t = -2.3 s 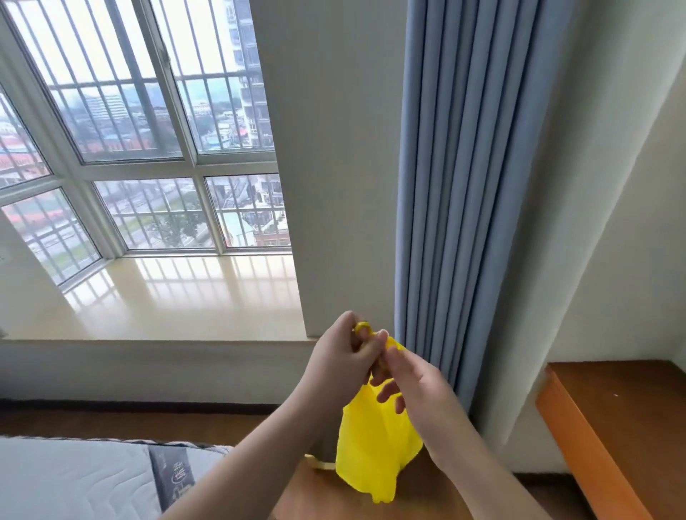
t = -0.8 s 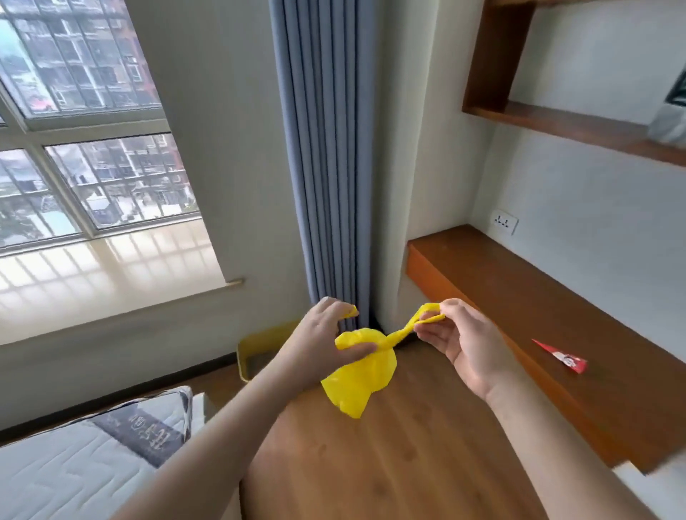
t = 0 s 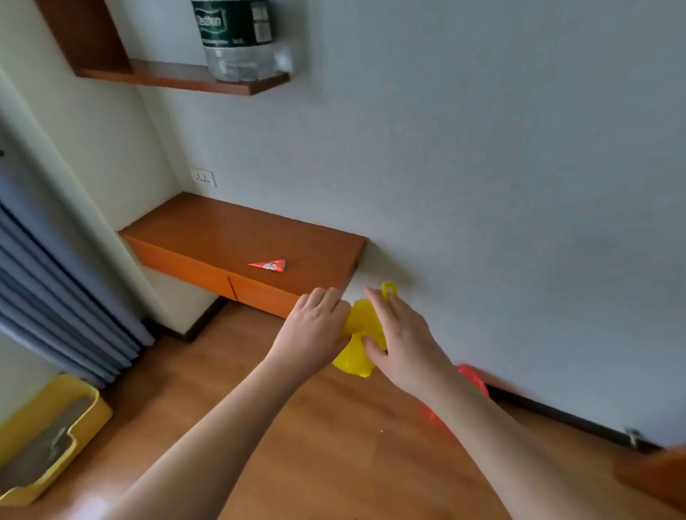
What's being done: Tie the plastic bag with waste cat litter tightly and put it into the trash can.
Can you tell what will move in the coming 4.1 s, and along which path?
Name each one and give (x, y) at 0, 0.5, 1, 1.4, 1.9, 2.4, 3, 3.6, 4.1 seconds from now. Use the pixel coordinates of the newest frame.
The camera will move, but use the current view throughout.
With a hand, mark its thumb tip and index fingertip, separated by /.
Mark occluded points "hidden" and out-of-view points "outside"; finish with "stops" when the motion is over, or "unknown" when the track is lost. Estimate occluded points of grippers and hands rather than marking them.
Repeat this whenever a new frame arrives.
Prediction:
small yellow plastic bag: (359, 338) (499, 363) (512, 330) (529, 318) (514, 321) (481, 349) (463, 379) (458, 389) (462, 387)
left hand: (352, 334)/(343, 317) (494, 352)/(489, 336) (511, 321)/(514, 304) (526, 308)/(525, 291) (508, 329)/(508, 302) (473, 350)/(479, 333) (457, 379)/(459, 369) (454, 390)/(458, 377) (460, 391)/(457, 374)
right hand: (360, 335)/(366, 288) (509, 368)/(519, 344) (522, 340)/(526, 324) (537, 323)/(540, 301) (521, 326)/(525, 304) (485, 358)/(490, 336) (467, 387)/(471, 369) (461, 397)/(465, 381) (469, 397)/(470, 394)

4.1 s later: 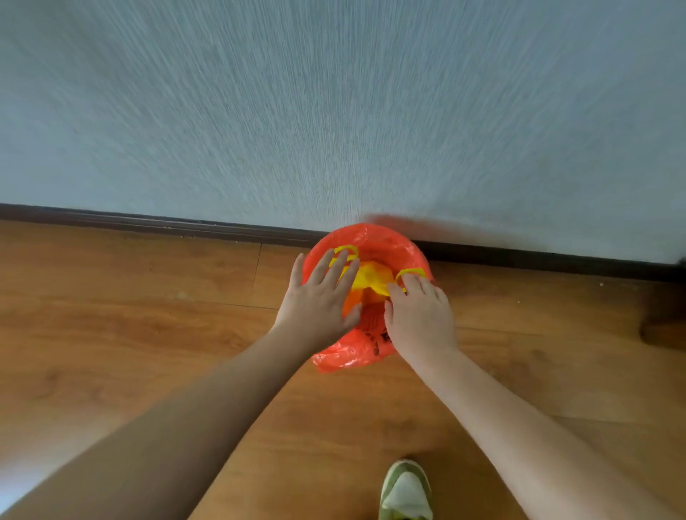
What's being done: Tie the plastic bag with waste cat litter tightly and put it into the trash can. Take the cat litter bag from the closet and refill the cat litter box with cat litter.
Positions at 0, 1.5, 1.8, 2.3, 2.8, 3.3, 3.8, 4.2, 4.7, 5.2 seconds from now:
small yellow plastic bag: (371, 281) (358, 295) (358, 295) (358, 295) (358, 295) (358, 295) (358, 295) (358, 295) hidden hidden

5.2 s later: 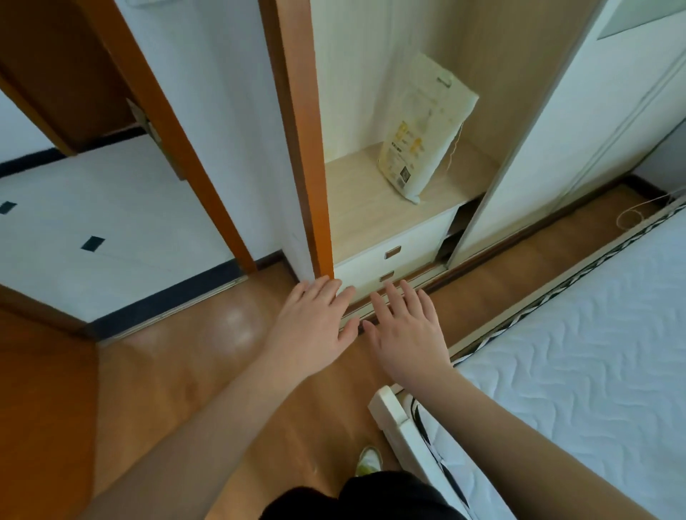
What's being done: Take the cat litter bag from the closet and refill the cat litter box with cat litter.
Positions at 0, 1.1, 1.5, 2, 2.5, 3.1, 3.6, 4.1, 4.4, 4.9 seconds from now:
cream and yellow cat litter bag: (426, 129) (426, 129) (426, 129) (426, 129) (426, 129) (417, 141) (420, 153) (475, 186) (512, 210) (567, 275)
left hand: (359, 314)/(355, 282) (398, 167)/(403, 140) (430, 149)/(432, 128) (461, 105)/(462, 85) (441, 82)/(450, 60) (423, 97)/(437, 68) (422, 94)/(428, 94) (482, 115)/(486, 121) (529, 141)/(532, 144) (599, 215)/(608, 212)
right hand: (362, 316)/(372, 289) (417, 188)/(433, 174) (452, 156)/(462, 140) (479, 104)/(488, 87) (461, 80)/(474, 58) (451, 104)/(447, 103) (468, 119)/(461, 119) (522, 150)/(516, 150) (556, 185)/(552, 182) (632, 278)/(624, 273)

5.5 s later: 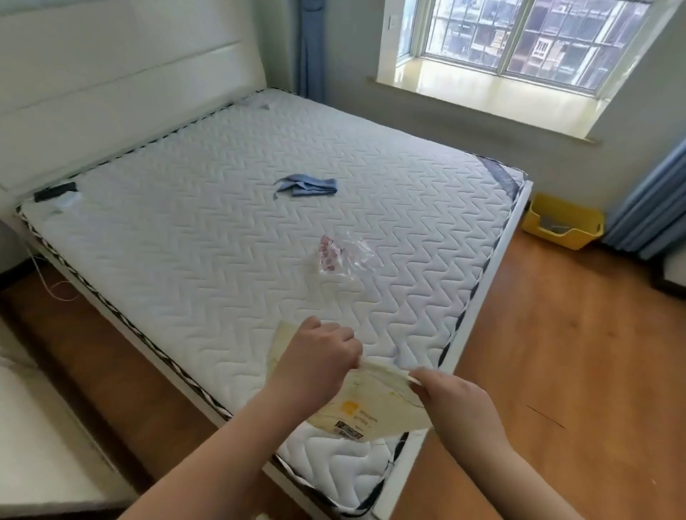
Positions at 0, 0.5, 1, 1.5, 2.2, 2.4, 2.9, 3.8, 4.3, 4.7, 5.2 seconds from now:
cream and yellow cat litter bag: (359, 395) (437, 402) (556, 442) outside outside outside outside outside outside outside outside
left hand: (342, 372)/(345, 373) (418, 366)/(415, 352) (543, 400)/(549, 389) outside outside outside outside outside outside outside outside
right hand: (415, 391)/(410, 387) (509, 403)/(493, 395) (680, 455)/(653, 448) outside outside outside outside outside outside outside outside

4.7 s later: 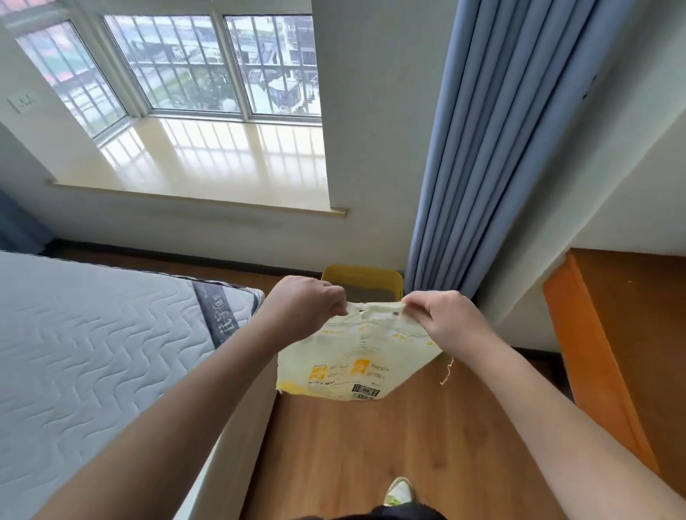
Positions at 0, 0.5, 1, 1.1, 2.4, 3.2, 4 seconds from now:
cream and yellow cat litter bag: (354, 354) (339, 291) (310, 241) (311, 232) (325, 230) (331, 250) (331, 259)
left hand: (346, 304)/(340, 307) (340, 249)/(333, 254) (306, 219)/(301, 204) (299, 217)/(288, 188) (315, 235)/(310, 239) (319, 260)/(319, 263) (297, 276)/(296, 272)
right hand: (407, 307)/(399, 310) (359, 257)/(354, 252) (330, 214)/(331, 218) (330, 211)/(329, 213) (316, 205)/(317, 205) (330, 219)/(331, 218) (318, 247)/(317, 249)

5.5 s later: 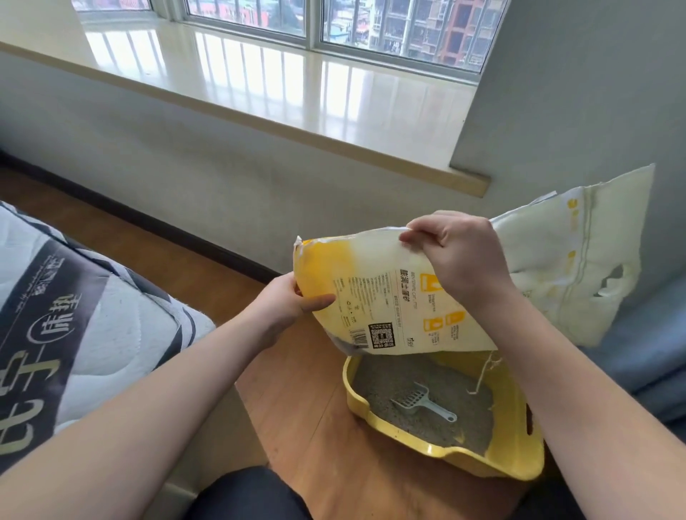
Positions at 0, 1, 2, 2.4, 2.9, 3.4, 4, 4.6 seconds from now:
cream and yellow cat litter bag: (450, 287) (415, 301) (396, 312) (393, 314) (385, 311) (383, 312) (386, 312) (391, 317)
left hand: (336, 296)/(332, 281) (326, 273)/(326, 266) (330, 277)/(326, 269) (332, 276)/(327, 269) (330, 273)/(325, 271) (329, 272)/(325, 270) (327, 272)/(325, 269) (336, 277)/(331, 273)
right hand: (403, 230)/(401, 229) (454, 265)/(454, 261) (455, 290)/(455, 290) (452, 294)/(452, 292) (445, 298)/(447, 299) (443, 300)/(445, 304) (444, 297)/(448, 303) (453, 301)/(456, 305)

